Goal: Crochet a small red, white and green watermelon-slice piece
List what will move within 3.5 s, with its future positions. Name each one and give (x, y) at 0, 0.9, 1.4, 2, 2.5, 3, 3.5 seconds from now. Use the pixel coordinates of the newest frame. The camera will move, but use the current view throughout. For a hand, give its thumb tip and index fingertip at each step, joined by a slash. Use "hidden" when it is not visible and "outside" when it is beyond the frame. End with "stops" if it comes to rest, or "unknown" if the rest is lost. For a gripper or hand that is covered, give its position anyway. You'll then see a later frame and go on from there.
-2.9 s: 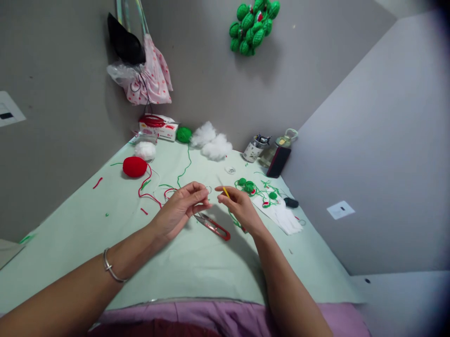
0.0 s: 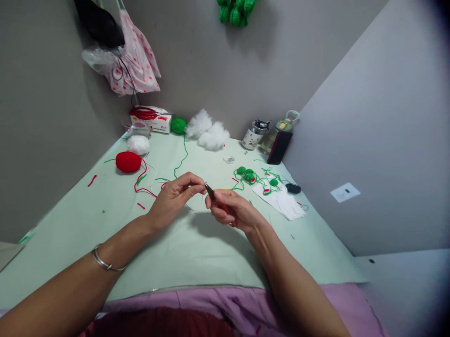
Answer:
left hand: (204, 185)/(204, 191) (203, 188)/(203, 196) (203, 189)/(201, 198) (202, 186)/(201, 193) (201, 190)/(201, 197) (201, 191)/(201, 198) (201, 194)/(200, 204)
right hand: (214, 191)/(209, 207) (210, 194)/(209, 208) (208, 199)/(211, 207) (212, 194)/(205, 205) (212, 194)/(205, 206) (212, 197)/(205, 207) (210, 203)/(207, 210)

